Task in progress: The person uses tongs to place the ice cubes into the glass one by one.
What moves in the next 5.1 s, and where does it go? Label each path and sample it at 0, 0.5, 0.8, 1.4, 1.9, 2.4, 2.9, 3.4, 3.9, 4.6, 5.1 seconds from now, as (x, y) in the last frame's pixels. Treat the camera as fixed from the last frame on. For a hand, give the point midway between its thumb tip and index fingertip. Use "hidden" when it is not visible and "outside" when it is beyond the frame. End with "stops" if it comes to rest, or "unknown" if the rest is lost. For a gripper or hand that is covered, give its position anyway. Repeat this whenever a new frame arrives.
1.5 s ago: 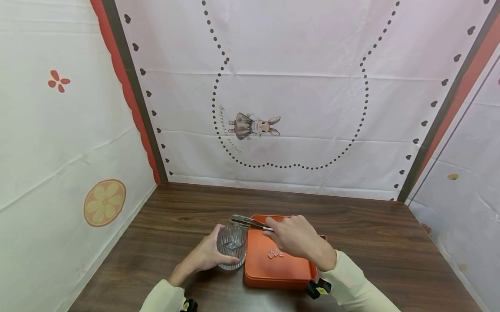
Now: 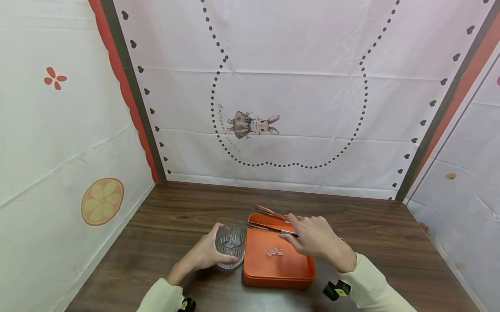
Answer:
metal tongs: (275, 223) (286, 225) (292, 232) (299, 240) (297, 245) (295, 244) (295, 244) (295, 245) (294, 245) (291, 242) (291, 240)
clear ice cube: (280, 253) (280, 253) (280, 253) (280, 253) (280, 253) (279, 245) (279, 241) (280, 240) (278, 239) (276, 237) (275, 235)
right hand: (275, 230) (285, 231) (291, 237) (296, 244) (296, 249) (291, 249) (293, 251) (293, 250) (292, 251) (290, 250) (290, 247)

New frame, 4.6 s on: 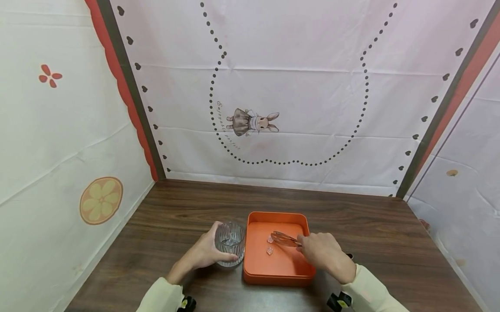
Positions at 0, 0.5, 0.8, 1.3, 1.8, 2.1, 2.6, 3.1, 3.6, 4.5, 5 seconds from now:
metal tongs: (291, 240) (291, 238) (290, 236) (288, 232) (286, 229) (284, 227) (280, 223) (272, 221) (260, 222) (255, 223) (261, 224)
clear ice cube: (276, 236) (275, 233) (273, 230) (271, 226) (269, 222) (267, 220) (262, 217) (253, 215) (240, 216) (236, 231) hidden
right hand: (290, 249) (290, 245) (289, 243) (288, 241) (286, 238) (284, 236) (280, 231) (272, 230) (262, 231) stops

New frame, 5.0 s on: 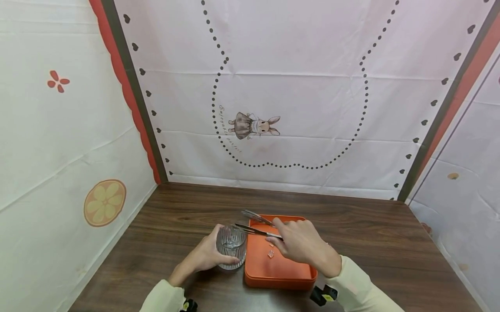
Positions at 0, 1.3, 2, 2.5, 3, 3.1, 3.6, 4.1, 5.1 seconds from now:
metal tongs: (262, 226) (282, 230) (285, 239) (285, 242) stops
right hand: (262, 233) (279, 235) (282, 244) (283, 248) stops

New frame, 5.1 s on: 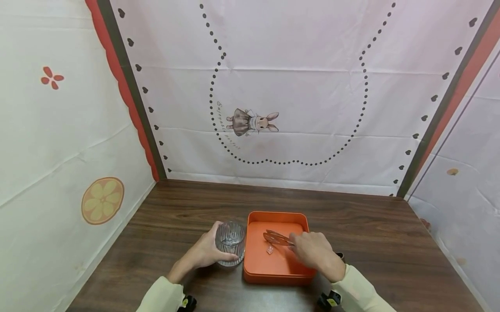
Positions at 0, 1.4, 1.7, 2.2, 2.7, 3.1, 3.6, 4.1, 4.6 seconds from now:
metal tongs: (284, 240) (281, 228) (278, 223) (274, 220) (266, 220) (261, 220) (257, 222) (254, 222) (253, 224)
clear ice cube: (267, 236) (264, 223) (260, 217) (255, 215) (246, 214) (241, 214) (236, 216) (234, 217) hidden
right hand: (281, 246) (282, 237) (279, 234) (276, 230) (268, 229) (263, 229) (258, 229) (256, 230) (254, 231)

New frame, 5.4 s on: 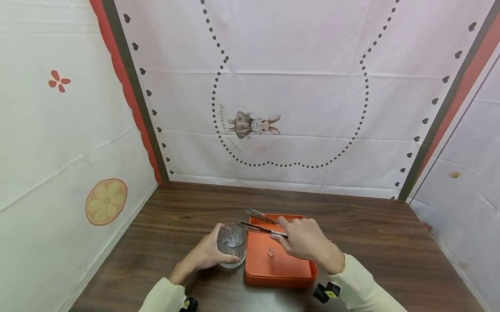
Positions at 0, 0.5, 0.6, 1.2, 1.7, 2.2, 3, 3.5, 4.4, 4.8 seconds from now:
metal tongs: (265, 224) (276, 226) (278, 227) (283, 238) (287, 248) (288, 249) (284, 246) stops
clear ice cube: (271, 253) (271, 253) (271, 253) (271, 253) (271, 253) (271, 253) (267, 244) (267, 244) (267, 243) (266, 240)
right hand: (266, 232) (276, 233) (278, 234) (283, 244) (287, 253) (287, 255) (281, 254) stops

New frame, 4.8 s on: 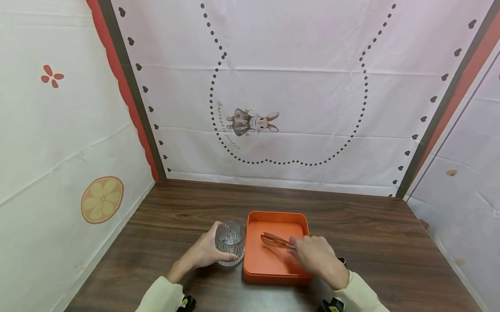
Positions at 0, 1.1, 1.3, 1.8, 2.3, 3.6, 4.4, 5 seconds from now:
metal tongs: (281, 242) (277, 225) (276, 224) (271, 221) (265, 220) (251, 225) (250, 230) (261, 225)
clear ice cube: (264, 238) (259, 219) (258, 217) (252, 215) (245, 215) (232, 220) hidden hidden
right hand: (281, 250) (279, 234) (278, 233) (273, 231) (267, 230) (253, 234) (251, 237) (260, 233)

